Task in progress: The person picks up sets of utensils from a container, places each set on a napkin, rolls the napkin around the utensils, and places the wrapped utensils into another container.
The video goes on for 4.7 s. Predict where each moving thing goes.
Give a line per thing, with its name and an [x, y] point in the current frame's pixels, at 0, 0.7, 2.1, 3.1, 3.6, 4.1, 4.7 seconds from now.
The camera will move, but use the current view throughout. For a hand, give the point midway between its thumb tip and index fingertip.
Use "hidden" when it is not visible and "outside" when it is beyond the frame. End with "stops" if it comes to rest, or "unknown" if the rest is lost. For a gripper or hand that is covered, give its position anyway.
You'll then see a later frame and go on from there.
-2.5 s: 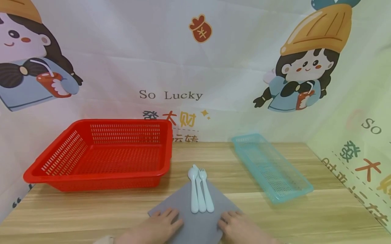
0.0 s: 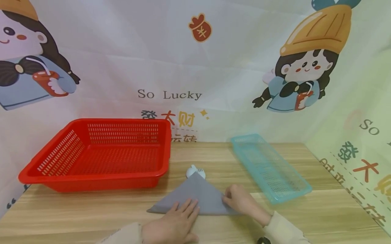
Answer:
right hand: [217, 195] [217, 193] [201, 220] [221, 222] [210, 210] [196, 204] [194, 206]

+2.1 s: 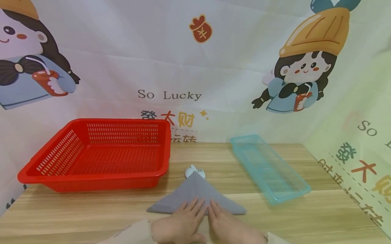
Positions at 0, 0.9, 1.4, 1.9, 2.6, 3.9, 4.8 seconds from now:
right hand: [201, 220] [220, 222] [209, 210] [195, 204] [193, 206] [195, 205] [208, 206]

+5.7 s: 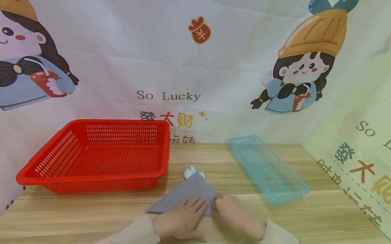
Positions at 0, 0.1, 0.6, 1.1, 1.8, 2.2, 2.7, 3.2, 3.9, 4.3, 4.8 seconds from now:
left hand: [203, 214] [203, 213] [203, 213] [206, 211] [206, 211] [205, 213] [204, 214] [201, 211] [194, 206] [191, 202] [187, 199]
right hand: [208, 205] [209, 204] [210, 195] [212, 198] [214, 198] [211, 198] [205, 190] [206, 194] [198, 193] [195, 195] [191, 198]

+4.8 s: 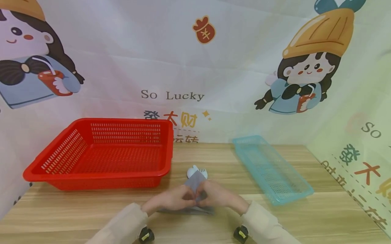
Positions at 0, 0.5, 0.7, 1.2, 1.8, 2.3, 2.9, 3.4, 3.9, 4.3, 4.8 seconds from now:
gray cloth napkin: [195, 188] [191, 188] [189, 194] stops
left hand: [190, 198] [192, 205] [205, 215] [204, 214] [197, 212] [199, 212] [200, 212] [197, 217] [190, 216] [188, 216] [186, 214]
right hand: [194, 197] [193, 197] [192, 197] [192, 195] [203, 191] [201, 224] [201, 224] [201, 225] [199, 222] [200, 211] [197, 205]

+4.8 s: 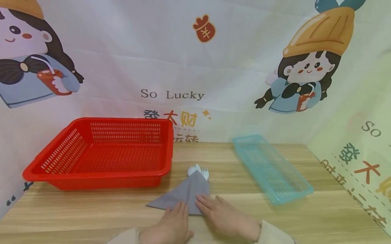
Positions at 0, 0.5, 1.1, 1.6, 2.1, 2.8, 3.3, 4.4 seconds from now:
left hand: [186, 213] [182, 209] [179, 208] [183, 202] [186, 200] [178, 204] [177, 205] [183, 208]
right hand: [197, 204] [198, 204] [195, 202] [196, 203] [196, 203] [193, 201] [189, 196] [189, 194]

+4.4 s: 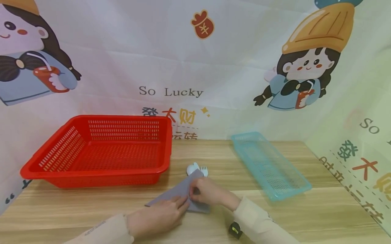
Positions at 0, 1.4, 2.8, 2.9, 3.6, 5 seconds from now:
gray cloth napkin: [186, 191] [192, 190] [194, 188] stops
right hand: [188, 191] [195, 203] [194, 202] [194, 202] [194, 203] [197, 201]

